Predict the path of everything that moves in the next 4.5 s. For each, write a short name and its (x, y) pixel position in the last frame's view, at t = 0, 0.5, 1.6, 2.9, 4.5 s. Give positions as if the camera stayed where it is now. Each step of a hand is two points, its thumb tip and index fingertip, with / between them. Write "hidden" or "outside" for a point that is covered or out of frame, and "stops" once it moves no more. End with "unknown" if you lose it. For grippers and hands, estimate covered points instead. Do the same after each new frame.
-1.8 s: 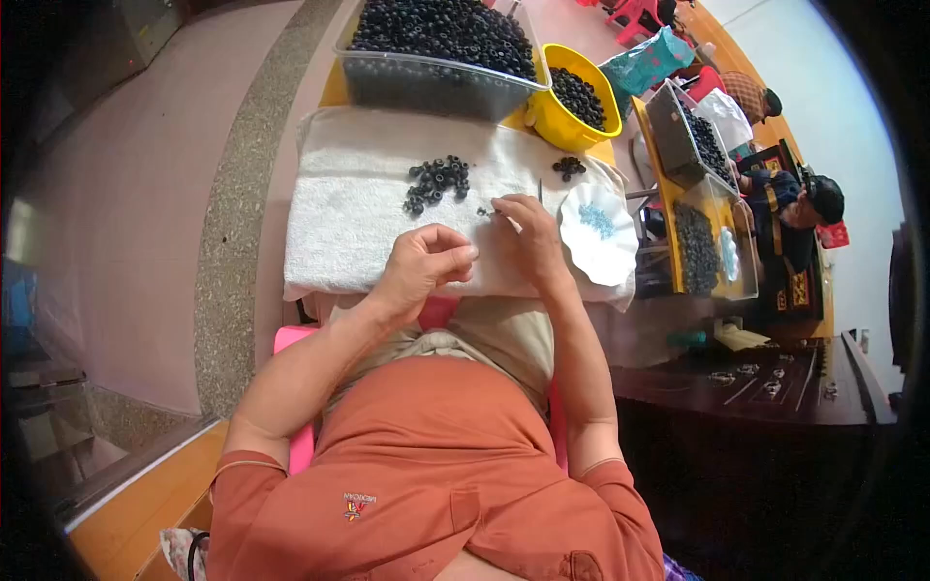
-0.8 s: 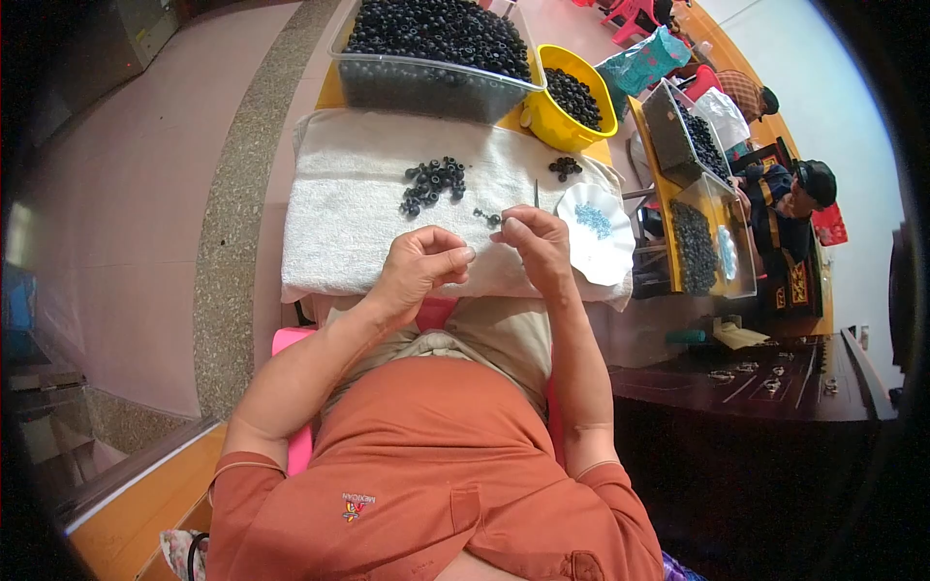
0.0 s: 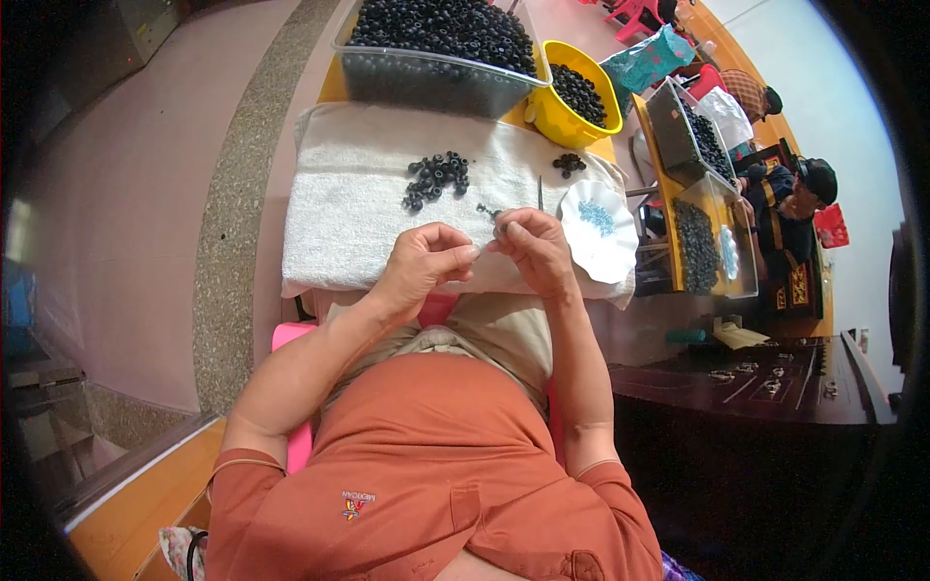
small black plastic ring: (498, 232) (491, 240) (488, 244) (470, 242) (474, 243)
right hand: (515, 226)/(504, 221) (508, 235)/(499, 226) (503, 238)/(494, 230) (475, 255)/(470, 239) (471, 251)/(479, 231)

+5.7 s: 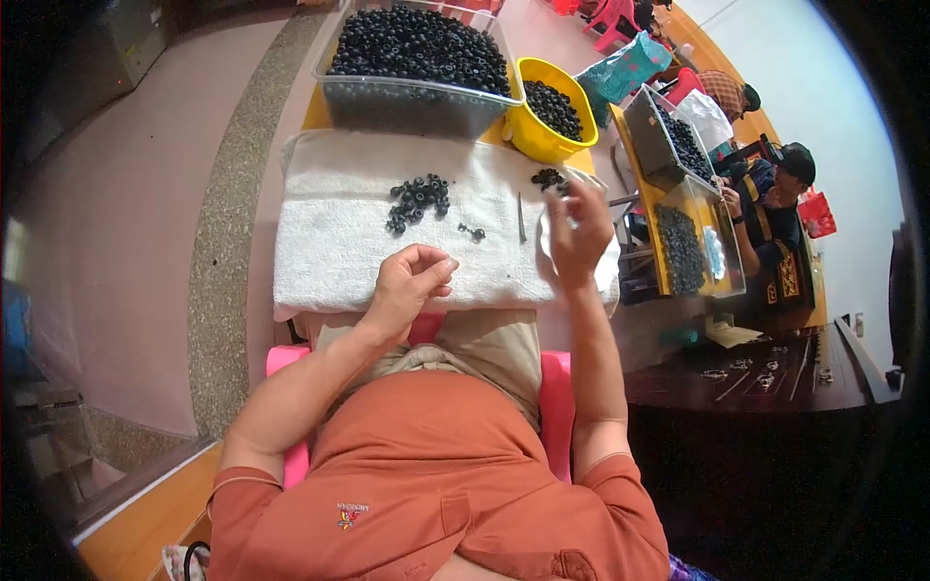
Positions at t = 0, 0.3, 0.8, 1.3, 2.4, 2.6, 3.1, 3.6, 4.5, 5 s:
small black plastic ring: (478, 234) (478, 234) (478, 234) (480, 235) hidden hidden (454, 267) (463, 275) (463, 278) (458, 269)
right hand: (549, 194)/(566, 179) (585, 126)/(598, 115) (500, 223)/(501, 214) (485, 246)/(485, 231) (457, 282)/(452, 265) (457, 283)/(455, 267) (458, 286)/(453, 267) (460, 288)/(459, 270) (460, 289)/(459, 270) (457, 283)/(461, 262)

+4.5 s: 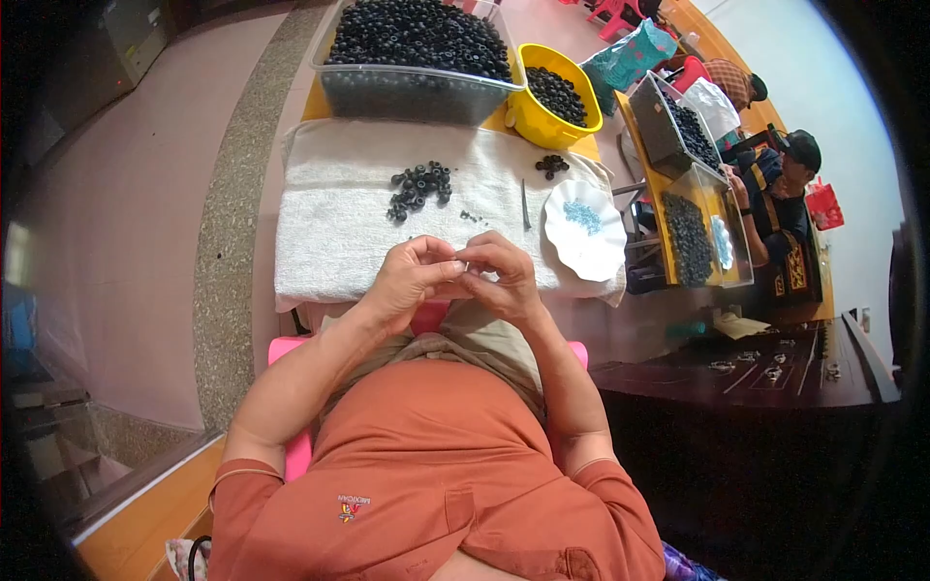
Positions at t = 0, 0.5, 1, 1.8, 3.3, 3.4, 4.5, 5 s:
left hand: (456, 264)/(452, 254) (449, 259)/(447, 249) (451, 258)/(448, 250) (449, 258)/(445, 253) (457, 267)/(455, 263) (459, 270)/(456, 264) (470, 282)/(468, 276) (462, 272)/(460, 265)
right hand: (461, 276)/(460, 257) (459, 270)/(462, 249) (462, 273)/(459, 250) (570, 250)/(569, 238) (499, 259)/(497, 259) (495, 262)/(493, 261) (481, 281)/(479, 280) (473, 270)/(469, 271)

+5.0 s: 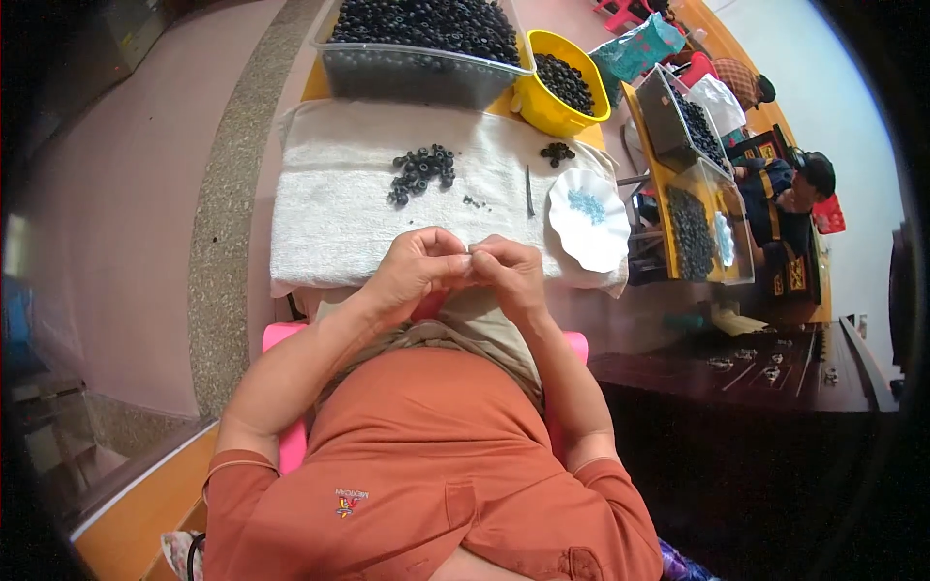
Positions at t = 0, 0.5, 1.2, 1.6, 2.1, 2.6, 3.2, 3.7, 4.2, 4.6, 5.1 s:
small black plastic ring: hidden hidden hidden hidden (481, 212) (479, 224) (473, 243) (469, 245) (466, 242) (458, 239) (460, 237)
left hand: (464, 259)/(462, 252) (460, 245)/(454, 243) (457, 243)/(450, 239) (458, 243)/(450, 240) (458, 243)/(451, 239) (458, 245)/(451, 242) (461, 250)/(455, 243) (459, 250)/(455, 244) (454, 242)/(451, 238) stops
right hand: (475, 257)/(471, 258) (486, 224)/(483, 216) (478, 203)/(469, 192) (486, 206)/(481, 202) (484, 220)/(485, 214) (480, 233)/(482, 226) (480, 247)/(477, 233) (474, 258)/(471, 241) (461, 259)/(467, 231) (453, 259)/(458, 233) (456, 250)/(462, 227)

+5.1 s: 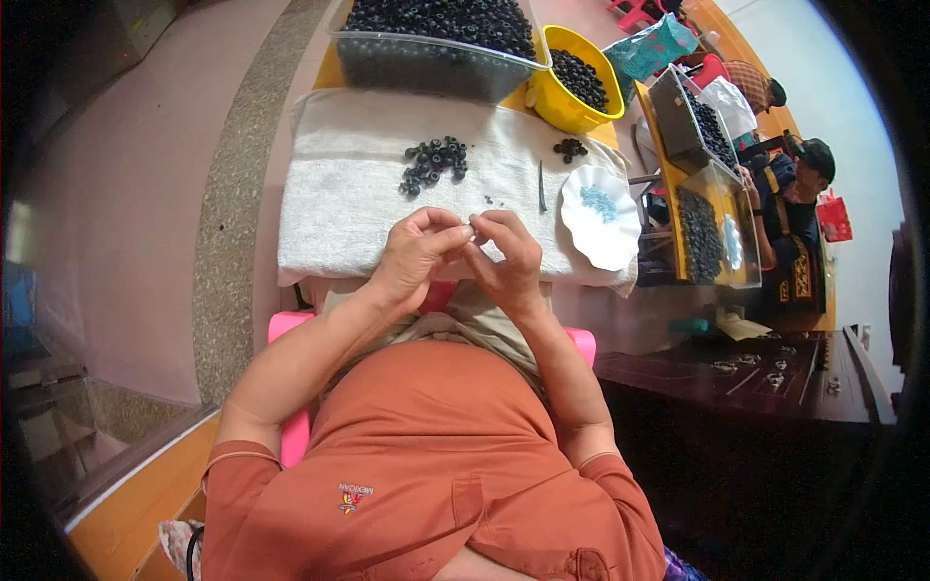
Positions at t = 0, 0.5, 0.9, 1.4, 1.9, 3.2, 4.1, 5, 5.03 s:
right hand: (468, 243)/(475, 219) (472, 237)/(479, 220) (471, 240)/(481, 218) (479, 236)/(486, 219) (479, 232)/(492, 214) (649, 90)/(668, 81) (472, 184)/(472, 168) stops

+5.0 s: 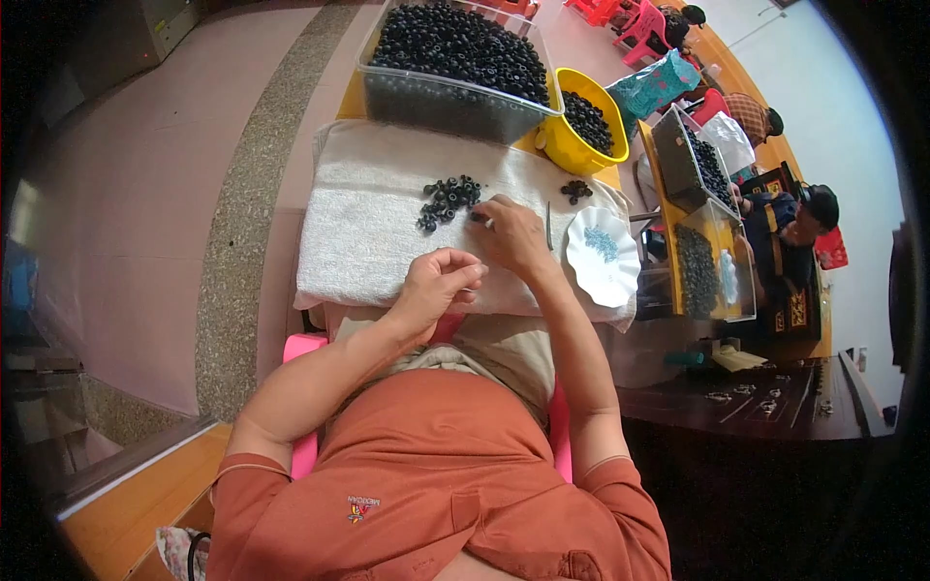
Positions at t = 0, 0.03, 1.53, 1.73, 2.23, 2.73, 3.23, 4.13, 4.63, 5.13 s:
small black plastic ring: (478, 216) (478, 216) hidden hidden (482, 268) (478, 272) (480, 275) (485, 280) (495, 294) (498, 301)
left hand: (478, 268)/(478, 266) (478, 268)/(478, 266) (476, 263)/(475, 263) (477, 263)/(477, 266) (474, 265)/(474, 261) (472, 266)/(471, 265) (475, 268)/(473, 267) (480, 273)/(477, 272) (490, 288)/(490, 284) (494, 296)/(491, 292)
right hand: (479, 224)/(481, 214) (478, 223)/(481, 213) (478, 285)/(477, 267) (478, 285)/(477, 271) (478, 280)/(480, 267) (543, 273)/(546, 262) (616, 275)/(614, 270) (588, 260)/(584, 256) (504, 291)/(500, 288) (504, 298)/(499, 300)

